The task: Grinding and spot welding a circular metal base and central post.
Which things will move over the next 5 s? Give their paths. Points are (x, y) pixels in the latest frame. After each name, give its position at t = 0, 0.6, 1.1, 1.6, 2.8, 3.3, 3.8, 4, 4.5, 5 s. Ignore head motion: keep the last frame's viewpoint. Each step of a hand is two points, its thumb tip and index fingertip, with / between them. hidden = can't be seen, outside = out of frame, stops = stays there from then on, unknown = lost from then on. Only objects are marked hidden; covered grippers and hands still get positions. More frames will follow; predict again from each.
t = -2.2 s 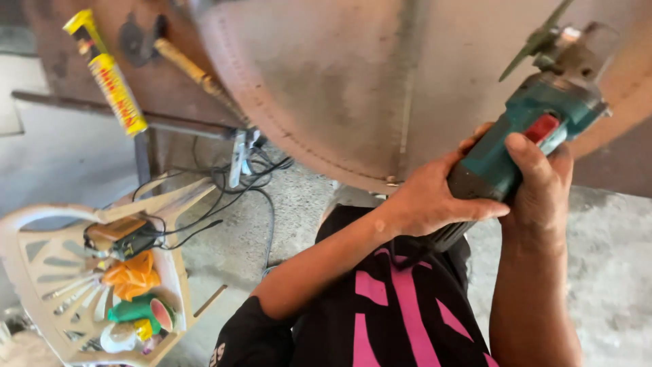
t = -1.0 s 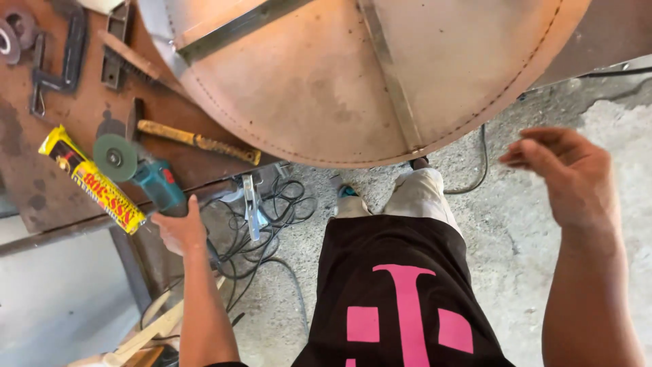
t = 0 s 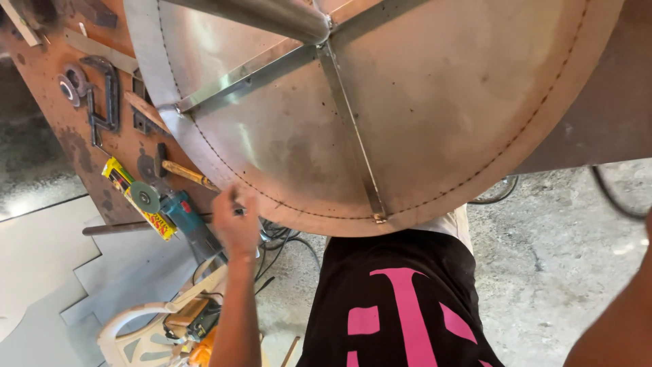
black welding electrode holder: hidden (380, 178) (356, 114) (368, 107) (352, 95) (354, 101) stops
left hand: (251, 195)/(236, 186) (315, 152)/(338, 144) (330, 141)/(345, 136) (308, 205)/(313, 211) (306, 203)/(314, 206) (307, 199)/(313, 211) (307, 203)/(314, 208) (306, 202)/(314, 208) (308, 203)/(319, 203) (308, 205)/(316, 211)
right hand: (651, 214)/(637, 231) (375, 194)/(359, 183) (356, 125)/(339, 135) (363, 119)/(349, 128) (344, 112)/(333, 124) stops

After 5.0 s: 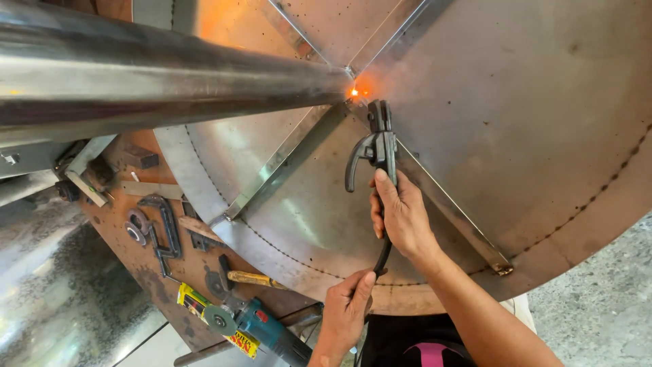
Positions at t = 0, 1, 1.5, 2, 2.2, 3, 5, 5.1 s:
left hand: (371, 275)/(381, 275) (371, 274)/(384, 278) (374, 277)/(385, 275) (374, 278)/(385, 276) (374, 278)/(386, 273) (374, 279)/(386, 277) (358, 331)/(354, 321) (339, 319)/(326, 315)

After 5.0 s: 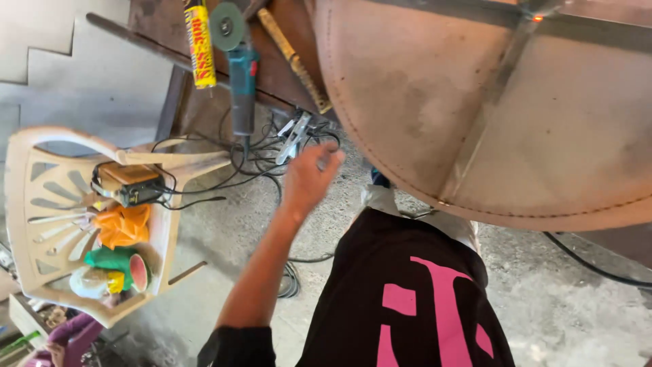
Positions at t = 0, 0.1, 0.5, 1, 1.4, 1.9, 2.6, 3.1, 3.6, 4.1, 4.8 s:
teal angle grinder: (241, 71) (241, 71) (249, 60) (304, 132) (501, 124) (592, 80) (566, 53) (562, 45) (561, 44) (559, 37) (555, 32)
left hand: (341, 155)/(334, 147) (316, 134)/(302, 121) (263, 110)/(240, 103) (297, 199)/(305, 182) (476, 211)/(468, 187) (549, 181)/(550, 173) (541, 77)/(545, 82) (541, 70)/(548, 78) (543, 70)/(548, 77) (543, 65)/(551, 74) (540, 65)/(549, 76)

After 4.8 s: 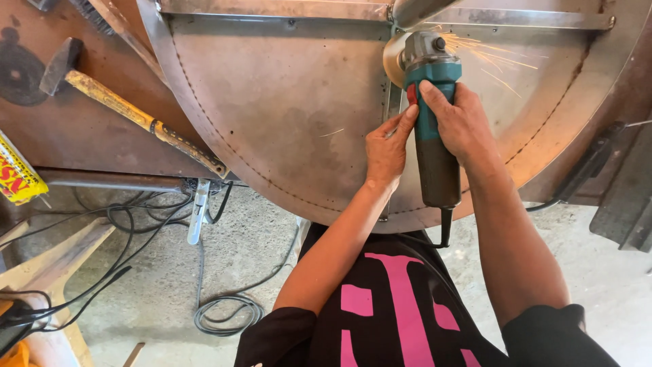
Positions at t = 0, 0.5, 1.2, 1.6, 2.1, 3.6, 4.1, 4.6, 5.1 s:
teal angle grinder: (433, 110) (438, 114) (439, 113) (434, 109) (432, 107) (95, 150) (94, 133) (94, 133) (92, 138)
left hand: (412, 111)/(415, 109) (417, 115)/(419, 111) (418, 114)/(421, 113) (411, 112)/(416, 114) (409, 111)/(415, 111) (147, 188)/(109, 193) (141, 167)/(101, 176) (143, 177)/(105, 178) (144, 186)/(104, 188)
right hand: (426, 83)/(429, 95) (433, 84)/(430, 97) (432, 84)/(430, 96) (422, 83)/(428, 97) (420, 81)/(424, 95) (343, 221)/(344, 210) (328, 246)/(337, 233) (344, 220)/(356, 207) (349, 205)/(360, 193)

